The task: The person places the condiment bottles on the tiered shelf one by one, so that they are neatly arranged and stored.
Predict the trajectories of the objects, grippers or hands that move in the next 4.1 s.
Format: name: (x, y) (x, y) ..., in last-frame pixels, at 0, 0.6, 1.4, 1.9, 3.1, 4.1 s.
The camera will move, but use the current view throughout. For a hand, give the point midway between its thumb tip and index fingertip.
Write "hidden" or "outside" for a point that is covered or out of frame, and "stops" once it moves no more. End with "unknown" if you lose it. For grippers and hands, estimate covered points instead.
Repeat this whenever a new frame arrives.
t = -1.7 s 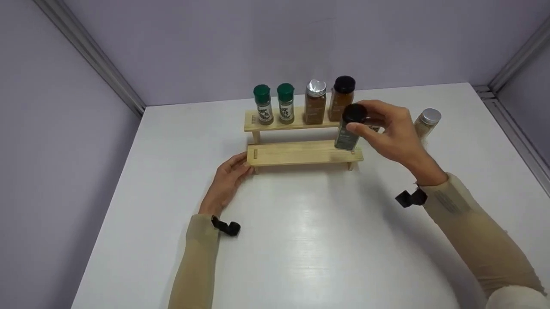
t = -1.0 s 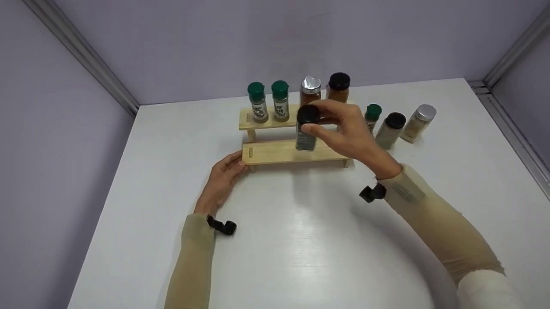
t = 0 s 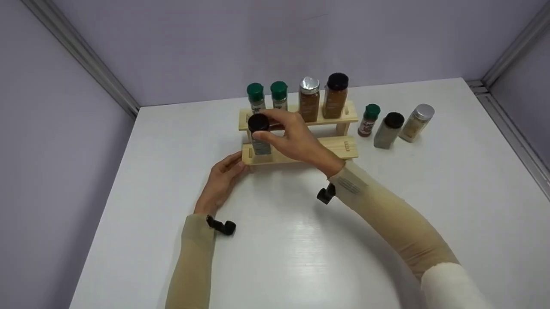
right hand: (255, 126) (255, 133) (255, 132) (269, 131) (404, 111) (421, 110)

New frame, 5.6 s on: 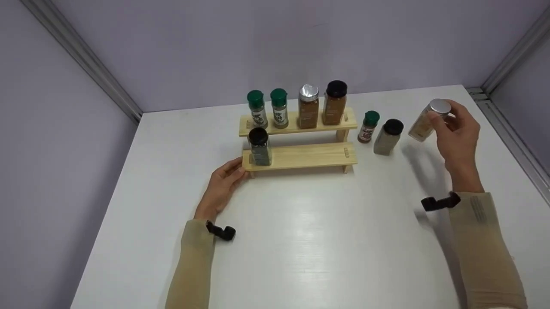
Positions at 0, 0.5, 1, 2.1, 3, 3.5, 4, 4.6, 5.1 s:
silver-capped jar of beige powder: (428, 121) (427, 117) (407, 121) (352, 121) (323, 120) (306, 128) (294, 136) (288, 143) (286, 145)
right hand: (432, 106) (431, 101) (410, 105) (352, 105) (322, 106) (305, 115) (294, 124) (286, 132) (284, 135)

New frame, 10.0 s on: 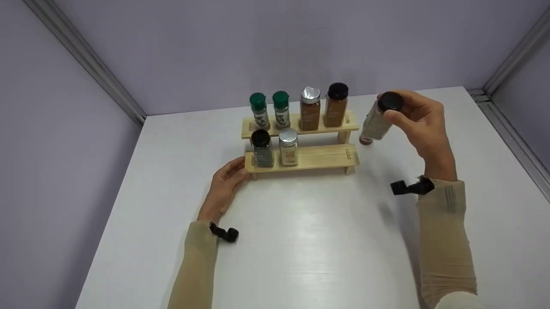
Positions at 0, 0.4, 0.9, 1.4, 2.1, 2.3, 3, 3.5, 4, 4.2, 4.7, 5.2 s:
black-capped jar of gray powder: (381, 117) (364, 117) (340, 125) (327, 133) (315, 143) stops
small green-capped bottle of red spice: (366, 139) (366, 139) (366, 139) (366, 139) (366, 139) (366, 139) (366, 139) (366, 139) (366, 139) (366, 139) (366, 139) (369, 127)
right hand: (384, 105) (366, 105) (339, 114) (326, 123) (314, 133) (313, 134) (314, 136) (348, 112) (369, 104) (371, 107) (370, 114) (373, 117)

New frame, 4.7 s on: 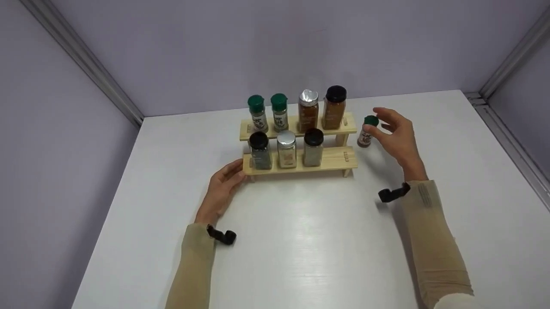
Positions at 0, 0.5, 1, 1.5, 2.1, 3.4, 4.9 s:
small green-capped bottle of red spice: (367, 131) (367, 131) (368, 131) (371, 125) (378, 116) (350, 133) (337, 145)
right hand: (368, 117) (371, 120) (369, 120) (372, 114) (379, 105) (350, 122) (336, 137)

